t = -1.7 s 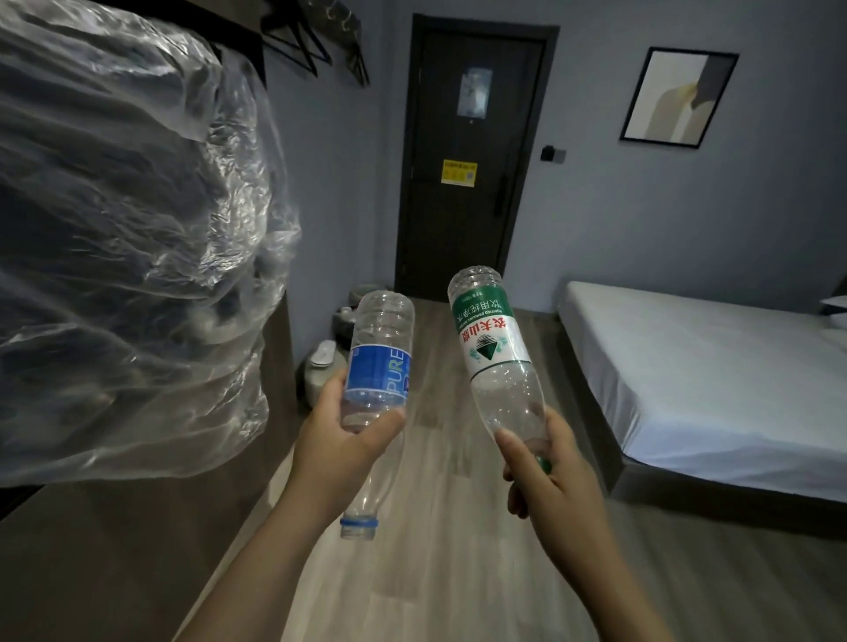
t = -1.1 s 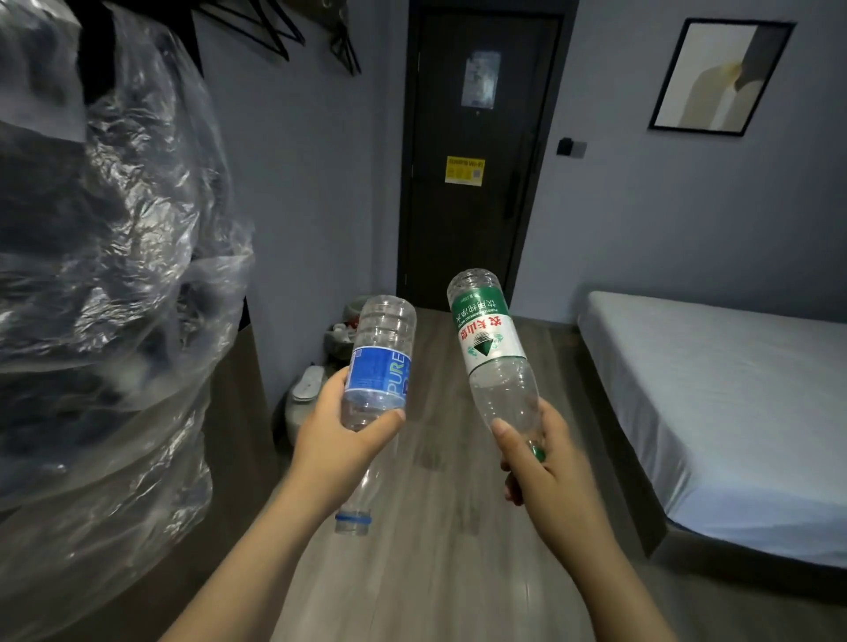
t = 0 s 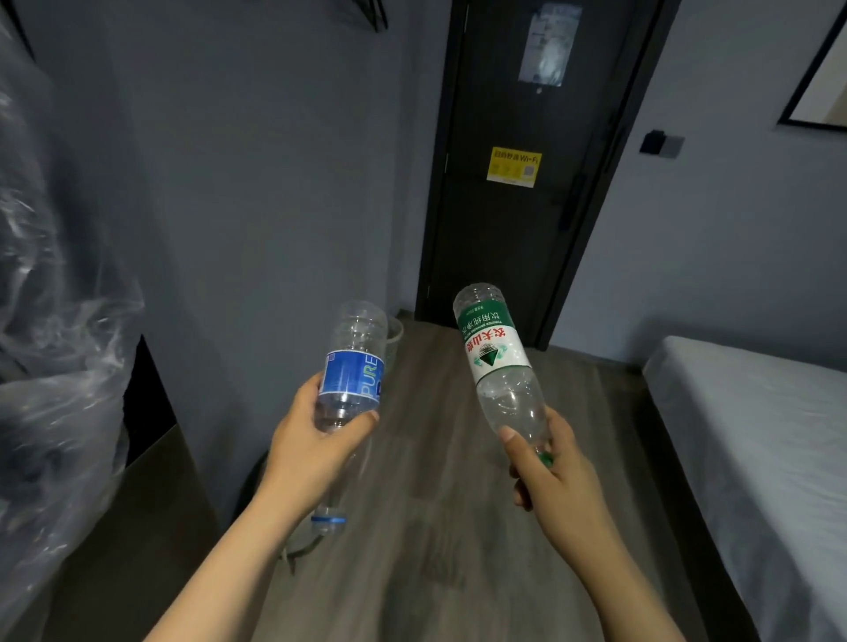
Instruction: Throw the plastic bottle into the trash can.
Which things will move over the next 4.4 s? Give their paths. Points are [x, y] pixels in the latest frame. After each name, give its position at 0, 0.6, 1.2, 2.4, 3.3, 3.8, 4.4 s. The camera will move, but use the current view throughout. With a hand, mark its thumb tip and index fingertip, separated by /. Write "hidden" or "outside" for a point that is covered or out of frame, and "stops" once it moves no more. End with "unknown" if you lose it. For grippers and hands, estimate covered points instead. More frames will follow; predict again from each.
clear plastic bottle with blue label: [347, 404] [369, 297] [367, 266] [375, 240] [373, 272] [376, 299] [378, 334]
clear plastic bottle with green and white label: [502, 375] [470, 266] [445, 244] [420, 221] [409, 255] [408, 284] [403, 311]
left hand: [373, 412]/[342, 371] [392, 287]/[376, 265] [388, 248]/[372, 237] [390, 223]/[379, 216] [386, 248]/[374, 255] [386, 277]/[378, 283] [385, 314]/[378, 318]
right hand: [504, 431]/[518, 398] [475, 283]/[479, 273] [446, 250]/[449, 250] [423, 218]/[426, 212] [413, 242]/[417, 245] [411, 268]/[415, 272] [405, 297]/[409, 300]

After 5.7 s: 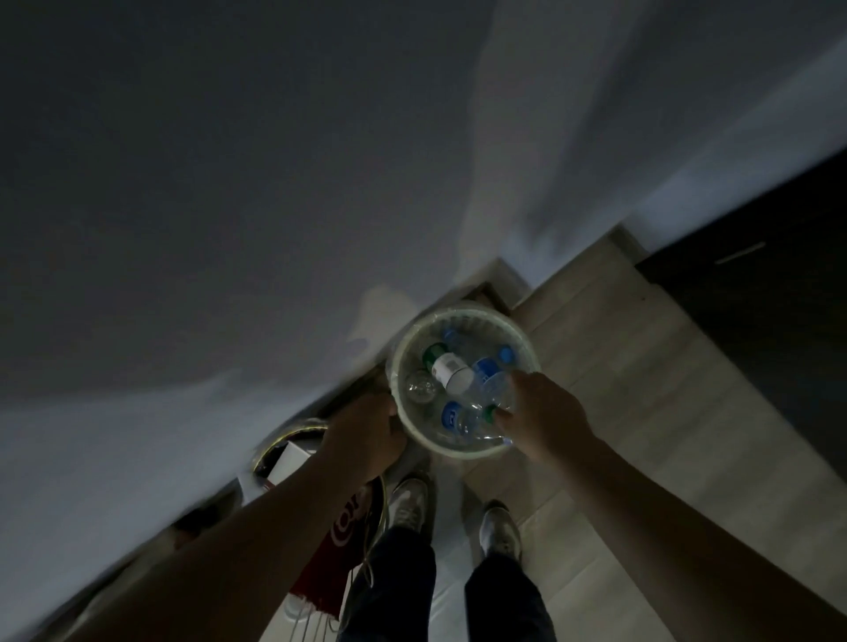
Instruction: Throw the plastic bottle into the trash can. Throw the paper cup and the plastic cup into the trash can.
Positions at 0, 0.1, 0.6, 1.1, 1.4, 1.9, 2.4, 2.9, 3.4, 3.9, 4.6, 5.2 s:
left hand: [402, 423]/[397, 409] [403, 423]/[397, 405] [315, 577]/[279, 479] unknown
right hand: [490, 400]/[506, 373] [502, 403]/[518, 375] [585, 437]/[542, 316] unknown

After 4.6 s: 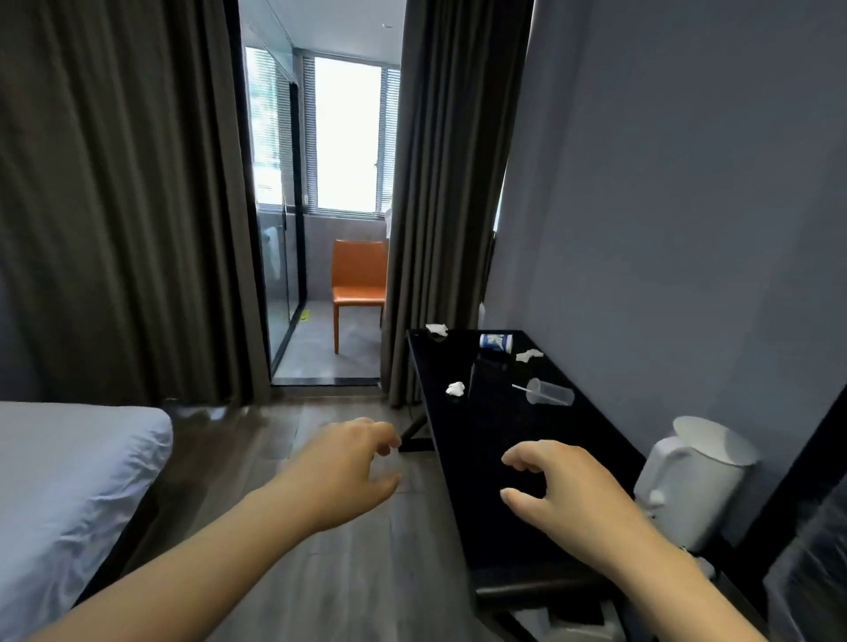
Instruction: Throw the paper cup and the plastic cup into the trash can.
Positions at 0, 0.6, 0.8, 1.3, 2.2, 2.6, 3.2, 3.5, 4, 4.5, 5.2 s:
crumpled white tissue: [455, 389] [455, 389] [455, 389] [455, 389] [455, 389] [455, 389] [455, 389] [455, 389] [456, 384] [459, 355] [460, 348]
crumpled white tissue: [437, 330] [437, 330] [437, 330] [437, 330] [437, 330] [437, 330] [437, 330] [437, 330] [437, 330] [439, 328] [445, 346]
left hand: [406, 467]/[408, 437] [386, 360]/[391, 349] [388, 332]/[392, 323] [399, 311]/[401, 308] [414, 293]/[421, 292] [444, 297]/[451, 296] [459, 323]/[467, 324] [456, 330]/[463, 333] [449, 338]/[455, 341] [441, 326]/[446, 325] [443, 333]/[445, 332]
right hand: [498, 489]/[495, 453] [440, 371]/[444, 359] [438, 338]/[440, 330] [438, 320]/[441, 316] [437, 313]/[444, 311] [463, 320]/[472, 320] [468, 351]/[479, 354] [462, 366]/[474, 373] [459, 378]/[461, 382] [462, 351]/[460, 351] [462, 345]/[461, 343]

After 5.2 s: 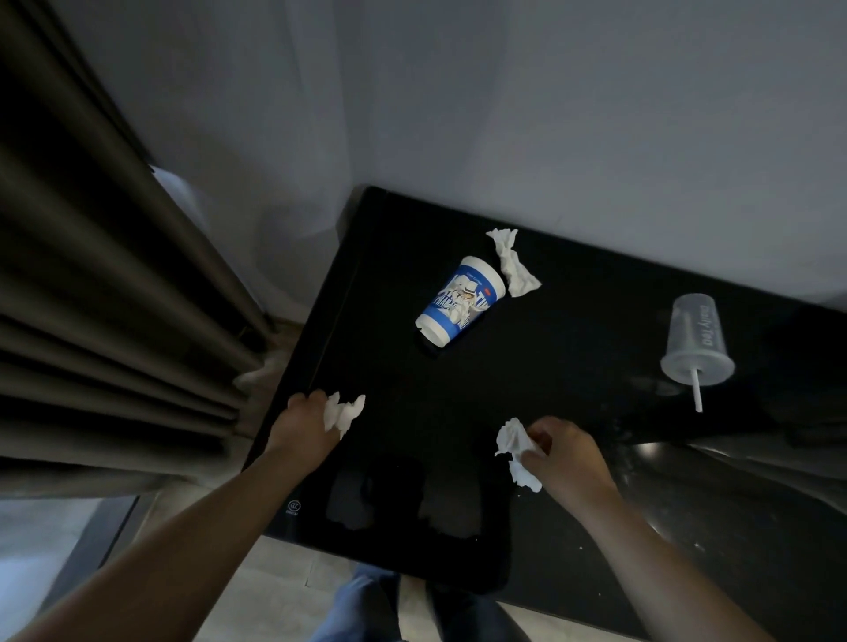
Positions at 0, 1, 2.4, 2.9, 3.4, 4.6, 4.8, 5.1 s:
blue and white paper cup: [459, 302] [473, 297] [460, 288] [537, 293] [593, 291] [597, 264] [623, 226] [772, 212]
clear plastic cup with straw: [696, 342] [696, 342] [696, 342] [696, 342] [686, 338] [718, 313] [772, 289] outside
crumpled white tissue: [517, 453] [595, 381] [548, 288] [694, 318] [709, 326] [753, 314] [823, 293] outside
crumpled white tissue: [340, 413] [463, 316] [446, 311] [519, 306] [570, 297] [575, 270] [600, 233] [740, 224]
twisted white tissue: [512, 262] [512, 262] [543, 268] [702, 286] [724, 310] [782, 286] outside outside
left hand: [344, 423]/[320, 404] [500, 310]/[450, 270] [490, 291]/[467, 285] [586, 285]/[539, 283] [646, 268]/[595, 276] [653, 243]/[597, 247] [684, 204]/[624, 213] outside/[758, 184]
right hand: [530, 450]/[526, 450] [603, 371]/[608, 378] [541, 287]/[545, 277] [688, 308]/[697, 297] [699, 335]/[721, 332] [705, 315]/[743, 317] [759, 289]/[813, 287] outside

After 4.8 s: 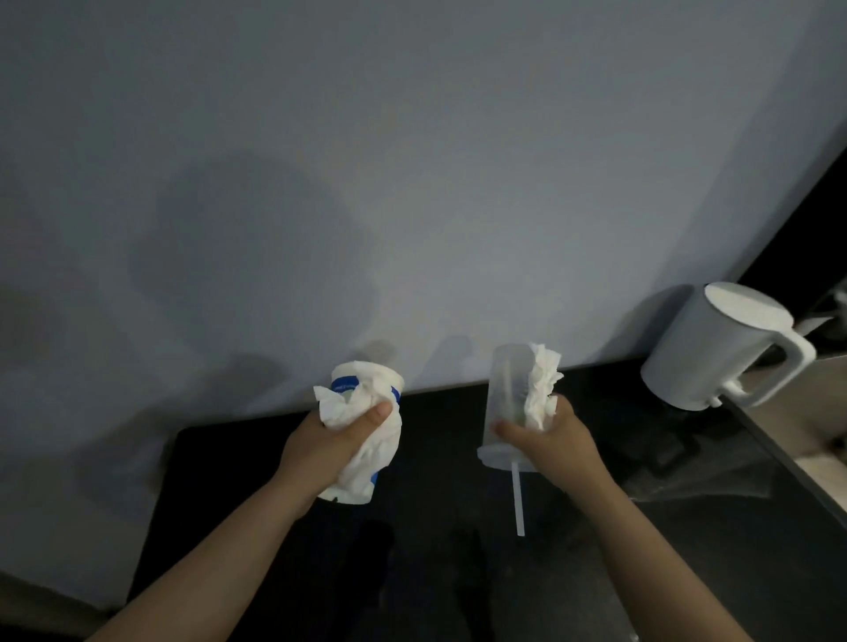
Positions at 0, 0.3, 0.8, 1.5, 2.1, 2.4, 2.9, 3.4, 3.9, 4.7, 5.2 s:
blue and white paper cup: [359, 430] [411, 415] hidden hidden hidden hidden hidden outside outside outside outside
clear plastic cup with straw: [512, 408] [602, 434] hidden hidden hidden hidden hidden hidden outside outside outside
crumpled white tissue: [539, 401] [651, 444] hidden hidden hidden hidden hidden hidden outside outside outside
crumpled white tissue: [359, 430] [409, 420] hidden hidden hidden hidden hidden outside outside outside outside
twisted white tissue: [544, 372] [671, 405] hidden hidden hidden hidden hidden hidden outside outside outside
left hand: [387, 402]/[362, 414] [439, 390]/[412, 383] unknown
right hand: [491, 423]/[534, 396] [573, 453]/[638, 414] unknown

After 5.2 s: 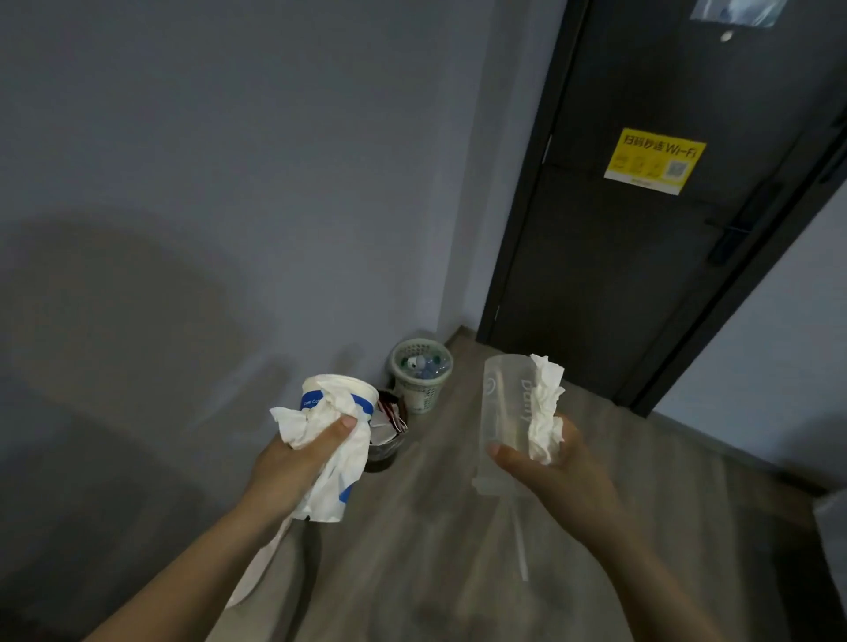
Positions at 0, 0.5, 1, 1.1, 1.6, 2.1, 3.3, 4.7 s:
blue and white paper cup: [331, 443] [377, 342] [354, 332] [354, 343] [353, 384] [348, 412] [352, 411] [378, 390]
clear plastic cup with straw: [512, 424] [481, 320] [429, 327] [422, 332] [395, 372] [385, 408] [385, 415] [394, 401]
crumpled white tissue: [544, 433] [499, 321] [440, 321] [433, 325] [400, 365] [389, 402] hidden hidden
crumpled white tissue: [326, 447] [374, 344] [352, 332] [352, 342] [351, 381] [345, 409] [348, 409] [383, 395]
twisted white tissue: [545, 389] [497, 298] [438, 309] [430, 315] [397, 357] [386, 394] [381, 403] hidden
left hand: [352, 415]/[339, 430] [392, 320]/[382, 340] [356, 315]/[350, 331] unknown
right hand: [491, 446]/[519, 421] [472, 330]/[483, 321] [420, 331]/[435, 325] [413, 335]/[428, 331] [388, 372]/[402, 369] [379, 408]/[392, 404] [380, 413]/[381, 412] [414, 394]/[411, 388]

